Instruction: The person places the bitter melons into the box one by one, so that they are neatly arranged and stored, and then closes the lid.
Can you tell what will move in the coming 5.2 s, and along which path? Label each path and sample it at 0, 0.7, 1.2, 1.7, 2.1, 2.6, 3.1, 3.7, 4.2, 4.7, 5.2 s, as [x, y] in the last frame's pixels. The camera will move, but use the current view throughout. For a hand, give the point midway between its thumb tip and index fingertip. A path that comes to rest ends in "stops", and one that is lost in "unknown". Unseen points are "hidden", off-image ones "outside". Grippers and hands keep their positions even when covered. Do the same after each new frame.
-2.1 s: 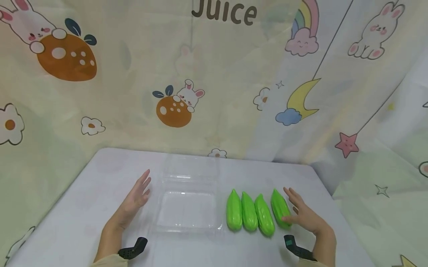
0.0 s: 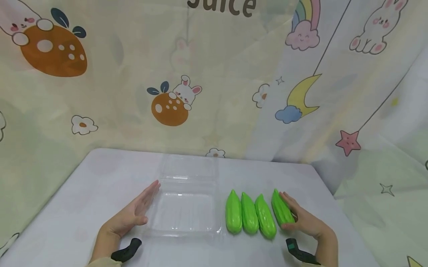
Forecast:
green bitter melon: [282, 210] [282, 210] [282, 210] [281, 210] [281, 210] [282, 210] [283, 209] [283, 204] [281, 199] [277, 196] [271, 192]
right hand: [283, 209] [282, 210] [282, 211] [282, 211] [282, 211] [283, 212] [284, 210] [285, 206] [283, 201] [279, 197] [273, 193]

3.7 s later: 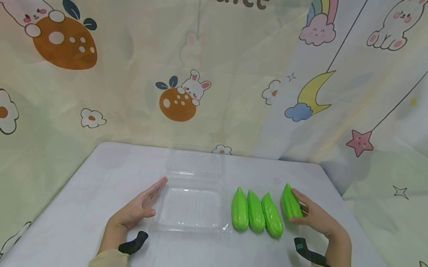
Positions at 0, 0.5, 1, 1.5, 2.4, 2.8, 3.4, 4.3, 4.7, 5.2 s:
green bitter melon: [291, 203] [289, 199] [285, 195] [279, 191] [269, 187] [260, 183] [247, 179] [209, 187] [195, 190] [184, 191]
right hand: [292, 205] [291, 200] [287, 196] [281, 192] [271, 188] [263, 185] [250, 181] [210, 190] [196, 193] [184, 194]

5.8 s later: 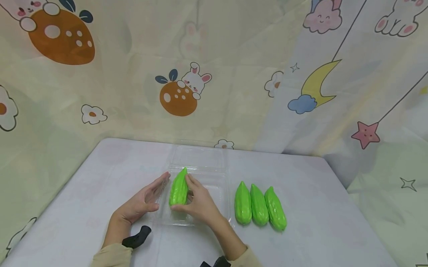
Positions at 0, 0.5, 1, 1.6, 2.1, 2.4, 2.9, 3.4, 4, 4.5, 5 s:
green bitter melon: [179, 188] [177, 191] [176, 195] [175, 198] stops
right hand: [179, 192] [177, 194] [175, 196] [173, 198] [173, 199] [174, 199] [174, 201] [176, 202] [175, 201] [175, 201] [179, 198]

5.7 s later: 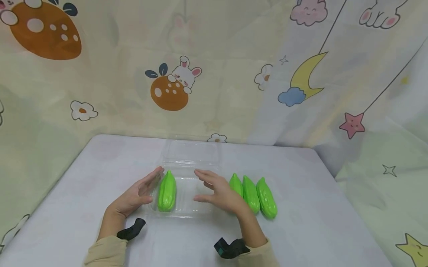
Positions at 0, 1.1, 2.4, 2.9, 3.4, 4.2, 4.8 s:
right hand: [195, 186] [260, 178] [271, 199] [269, 200] [269, 198] stops

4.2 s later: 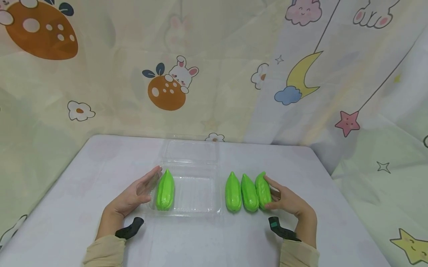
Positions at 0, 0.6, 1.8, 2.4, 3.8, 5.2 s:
green bitter melon: [263, 191] [265, 191] [268, 186] [258, 183] [216, 181] [189, 184]
right hand: [266, 192] [267, 192] [271, 189] [261, 185] [219, 183] [189, 187]

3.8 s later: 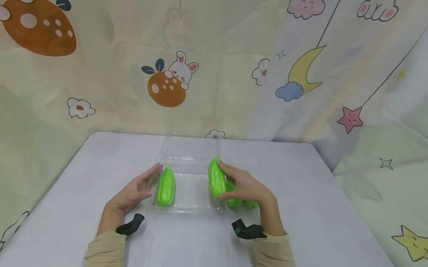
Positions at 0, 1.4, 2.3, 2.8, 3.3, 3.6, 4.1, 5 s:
green bitter melon: [217, 179] [189, 182] [186, 184] [185, 185] stops
right hand: [219, 180] [190, 184] unknown

